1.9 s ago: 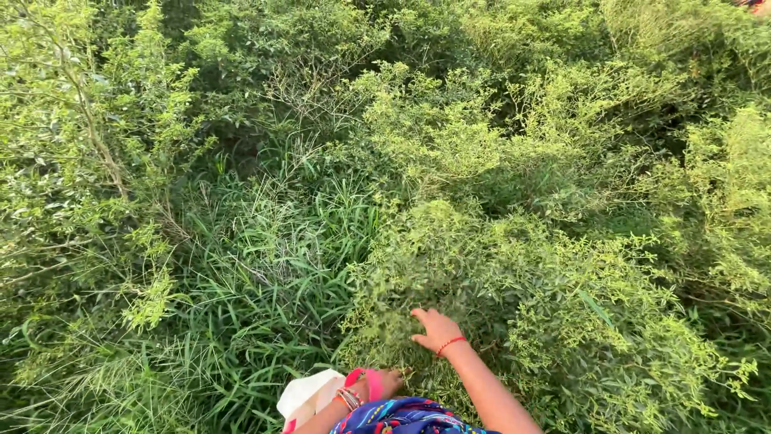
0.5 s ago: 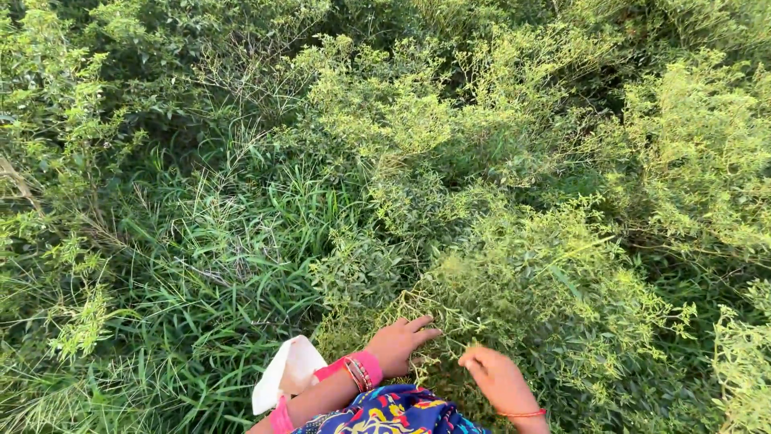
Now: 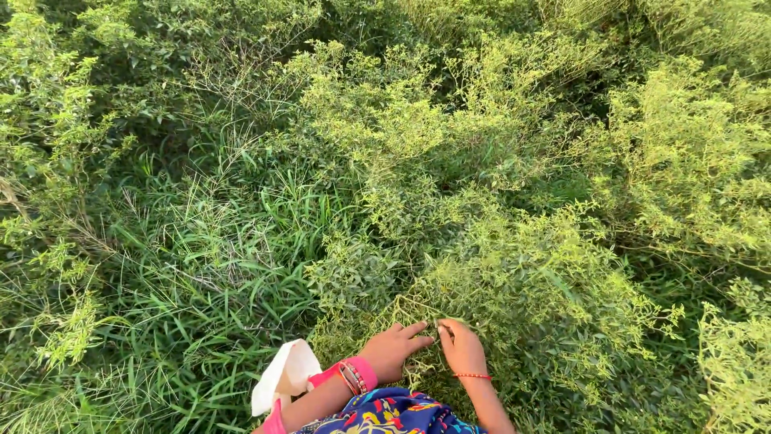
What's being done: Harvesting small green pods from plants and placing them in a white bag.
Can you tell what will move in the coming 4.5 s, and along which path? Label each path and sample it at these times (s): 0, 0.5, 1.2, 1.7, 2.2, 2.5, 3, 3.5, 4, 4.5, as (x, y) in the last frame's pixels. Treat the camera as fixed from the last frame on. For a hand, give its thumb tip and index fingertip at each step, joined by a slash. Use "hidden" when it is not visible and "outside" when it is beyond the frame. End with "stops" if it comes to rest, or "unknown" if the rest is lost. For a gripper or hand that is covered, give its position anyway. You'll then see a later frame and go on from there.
white bag with pink straps: (287, 379) (286, 380) (285, 388) (288, 390) (292, 395) (296, 392) (350, 331) (315, 346) (307, 379) (303, 382)
leafy green pod plant: (476, 295) (476, 296) (481, 294) (487, 293) (480, 289) (480, 281) (465, 265) (450, 265) (429, 274) (429, 273)
left hand: (399, 365)/(432, 341) (404, 368)/(434, 337) (399, 358)/(414, 334) (377, 359)/(410, 327) (395, 356)/(401, 323) (390, 343)/(398, 309) (483, 304)/(498, 276) (452, 310)/(456, 291) (438, 354)/(447, 328) (424, 355)/(437, 336)
right hand: (440, 329)/(442, 322) (436, 328)/(443, 326) (436, 340)/(438, 350) (560, 306)/(552, 301) (546, 248)/(555, 247) (527, 262)/(530, 265) (486, 303)/(489, 301) (464, 322)/(466, 319) (459, 325)/(461, 313) (464, 342)/(461, 355)

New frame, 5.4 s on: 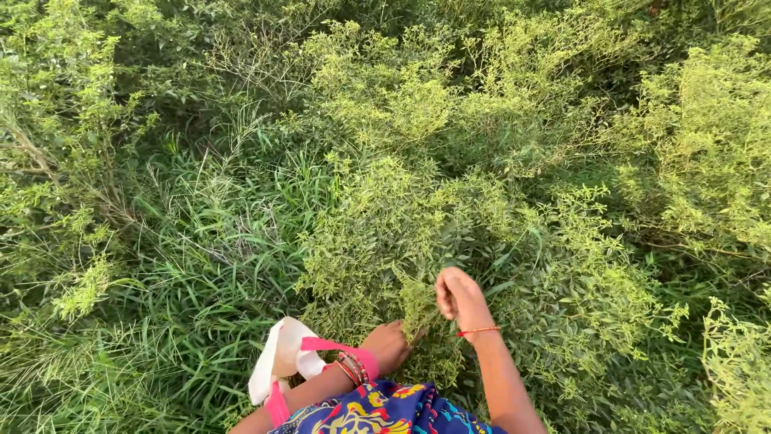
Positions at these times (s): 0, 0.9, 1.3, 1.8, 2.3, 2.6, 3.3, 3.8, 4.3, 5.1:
white bag with pink straps: (283, 358) (281, 362) (285, 360) (310, 321) (297, 353) (280, 372) (277, 371) (279, 373) (279, 372) (303, 357)
leafy green pod plant: (416, 259) (413, 260) (411, 254) (433, 249) (411, 256) (420, 263) (427, 271) (427, 273) (427, 270) (419, 263)
left hand: (410, 350)/(403, 345) (409, 351)/(409, 343) (415, 331)/(423, 315) (446, 290)/(447, 283) (409, 305)/(416, 292) (390, 337)/(398, 313) (384, 345)/(391, 320) (384, 348)/(391, 322) (383, 344)/(389, 319) (430, 318)/(445, 292)
right hand: (444, 275)/(440, 289) (442, 298)/(449, 301) (446, 304)/(441, 320) (359, 343)/(352, 352) (431, 344)/(411, 339) (586, 330)/(613, 328) (632, 332)/(647, 320) (612, 361)/(624, 359) (480, 299)/(491, 276) (425, 334)/(446, 297)

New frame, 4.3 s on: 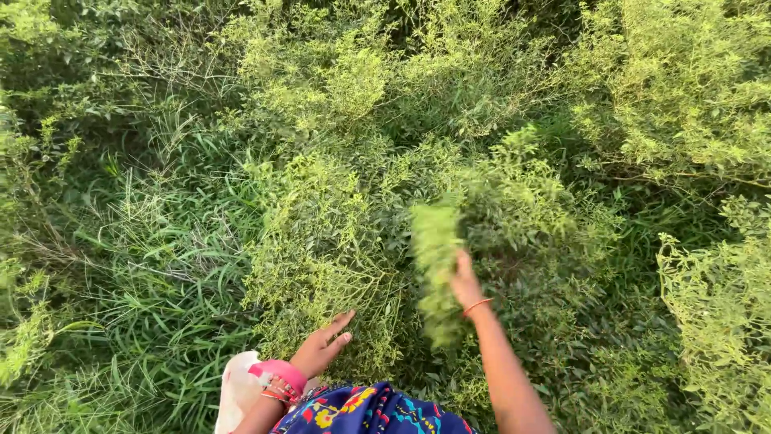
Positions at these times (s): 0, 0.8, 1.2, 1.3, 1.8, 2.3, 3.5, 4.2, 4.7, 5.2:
white bag with pink straps: (243, 388) (248, 376) (271, 345) (267, 349) (256, 355) (257, 352) (275, 348) (262, 371) stops
leafy green pod plant: (385, 253) (370, 250) (375, 241) (372, 238) (366, 243) (372, 238) (371, 239) (363, 243) stops
left hand: (349, 337)/(353, 311) (380, 308)/(390, 280) (386, 288)/(388, 253) (382, 290)/(382, 259) (374, 301)/(370, 274) (374, 297)/(371, 271) (373, 286)/(376, 263) (363, 305)/(363, 286) (361, 307)/(361, 285) (360, 310)/(362, 289)
right hand: (444, 271)/(452, 245) (394, 317)/(409, 276) (400, 315)/(410, 277) (400, 314)/(407, 278) (520, 227)/(554, 232) (432, 291)/(417, 263) (399, 326)/(387, 305) (404, 329)/(386, 312) (439, 196)/(439, 182) (443, 215)/(446, 203)

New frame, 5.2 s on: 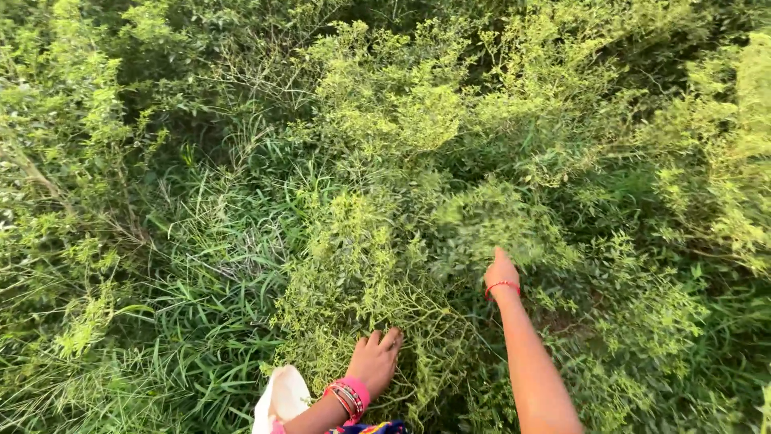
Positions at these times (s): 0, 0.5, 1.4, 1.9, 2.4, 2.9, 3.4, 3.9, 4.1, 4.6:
white bag with pink straps: (282, 399) (280, 401) (279, 399) (287, 379) (285, 385) (281, 389) (282, 394) (286, 393) (286, 389) (282, 397)
leafy green pod plant: (404, 277) (412, 278) (408, 279) (406, 269) (404, 264) (393, 270) (392, 268) (395, 273) (386, 267) (387, 273)
left hand: (393, 358)/(399, 335) (392, 360)/(396, 340) (395, 352)/(406, 332) (420, 346)/(415, 329) (414, 349)/(413, 331) (409, 353)/(405, 335) (408, 357)/(405, 339) (410, 365)/(401, 351) (409, 371)/(398, 356) (408, 373)/(400, 357)
right hand: (494, 267)/(499, 254) (457, 364)/(449, 344) (429, 360)/(430, 356) (430, 357)/(428, 352) (455, 305)/(452, 298) (434, 285)/(435, 278) (435, 268)/(428, 279) (425, 248)/(425, 242) (424, 248)/(422, 236) (419, 262)/(424, 264)

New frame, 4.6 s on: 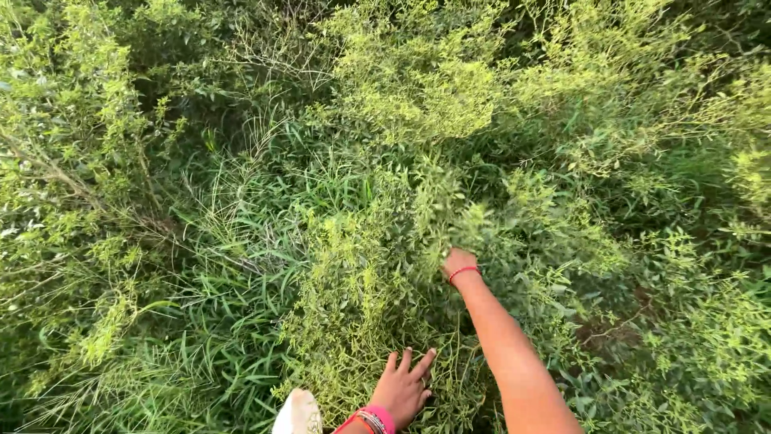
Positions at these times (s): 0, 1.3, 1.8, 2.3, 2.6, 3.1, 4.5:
leafy green pod plant: (410, 277) (405, 293) (406, 301) (403, 305) (399, 306) (406, 308) (397, 298)
left hand: (431, 394)/(422, 373) (407, 332)/(407, 329) (400, 345)/(404, 332) (400, 349)/(402, 338) (398, 344)/(399, 330) (397, 348)/(401, 330) (399, 338)/(405, 320)
right hand: (445, 264)/(450, 264) (445, 318)/(446, 317) (484, 316)/(465, 305) (450, 330)/(451, 324) (448, 334)/(442, 330) (642, 358)/(638, 355) (465, 323)/(462, 316)

